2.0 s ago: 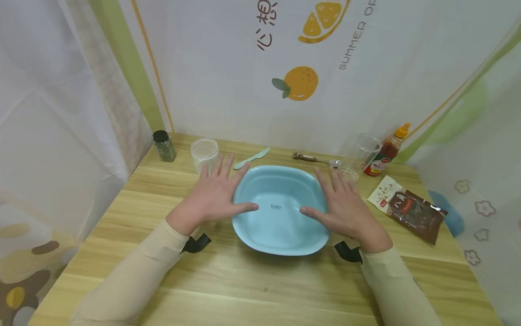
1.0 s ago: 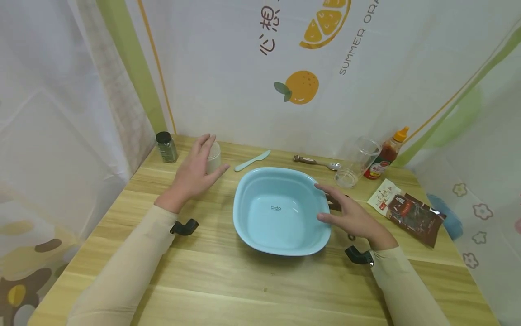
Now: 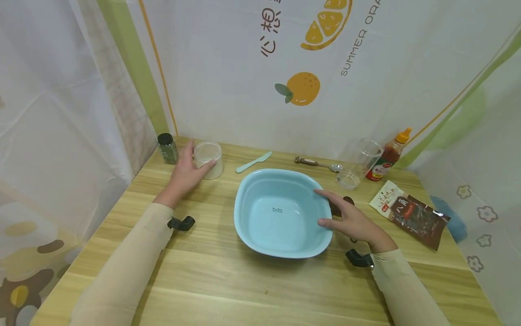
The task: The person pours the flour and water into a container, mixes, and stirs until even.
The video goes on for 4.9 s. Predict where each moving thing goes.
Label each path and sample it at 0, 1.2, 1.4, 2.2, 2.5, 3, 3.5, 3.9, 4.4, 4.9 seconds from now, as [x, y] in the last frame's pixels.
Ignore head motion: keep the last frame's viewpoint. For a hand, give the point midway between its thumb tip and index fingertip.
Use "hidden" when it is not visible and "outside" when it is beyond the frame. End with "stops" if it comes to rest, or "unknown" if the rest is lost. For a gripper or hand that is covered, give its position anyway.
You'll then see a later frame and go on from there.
short clear jar of flour: [208, 160] [211, 159] [211, 159] [223, 156] [234, 150] [248, 149] [250, 148] [251, 149] [263, 155] [277, 162]
left hand: [202, 149] [208, 158] [209, 158] [219, 154] [228, 152] [241, 152] [243, 151] [243, 152] [254, 158] [263, 161]

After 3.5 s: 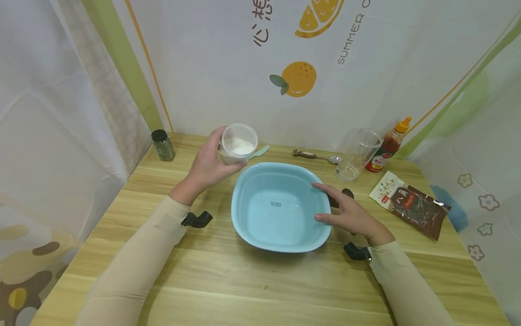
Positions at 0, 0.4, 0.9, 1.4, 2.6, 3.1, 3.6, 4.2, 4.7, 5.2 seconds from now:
short clear jar of flour: [239, 144] [239, 145] [250, 151] [264, 159] [271, 169] stops
left hand: [238, 147] [238, 148] [248, 153] [258, 157] [269, 166] stops

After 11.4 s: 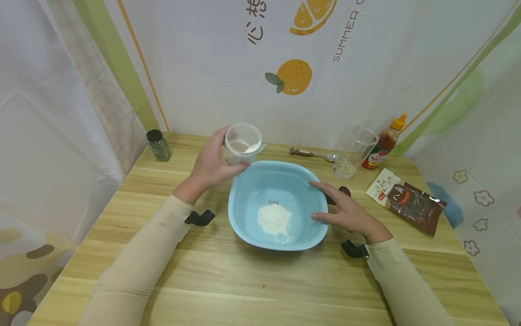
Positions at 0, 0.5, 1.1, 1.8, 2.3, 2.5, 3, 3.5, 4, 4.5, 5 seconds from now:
short clear jar of flour: [242, 145] [227, 142] [211, 148] [205, 153] stops
left hand: [241, 146] [227, 141] [212, 144] [204, 149] [202, 152] [201, 152] [201, 152] [195, 138] [207, 131] [236, 157] [244, 180]

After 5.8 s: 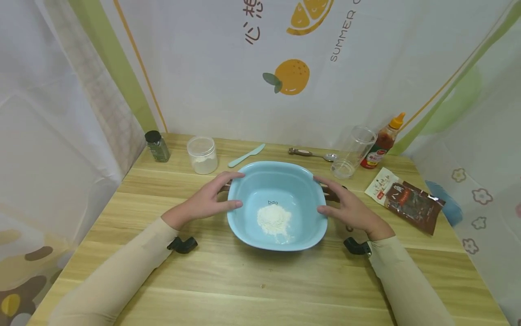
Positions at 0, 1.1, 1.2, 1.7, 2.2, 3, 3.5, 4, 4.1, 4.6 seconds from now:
tall clear plastic cup: [353, 153] [353, 153] [353, 153] [353, 152] [353, 152] [350, 151] [342, 154] [335, 157] [333, 160] [330, 165]
right hand: [316, 192] [366, 156] [367, 154] [355, 151] [351, 150] [346, 148] [338, 153] [333, 160] [332, 161] [332, 166]

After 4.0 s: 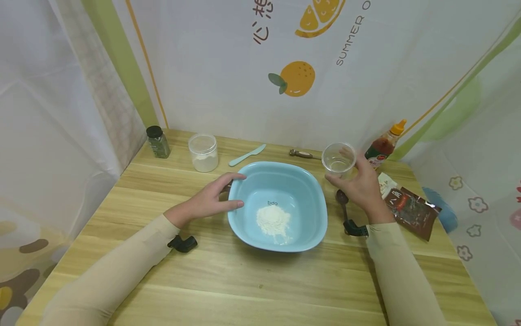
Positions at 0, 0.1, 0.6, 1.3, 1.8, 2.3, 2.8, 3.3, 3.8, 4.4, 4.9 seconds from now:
tall clear plastic cup: [339, 160] [337, 163] [333, 168] [332, 169] stops

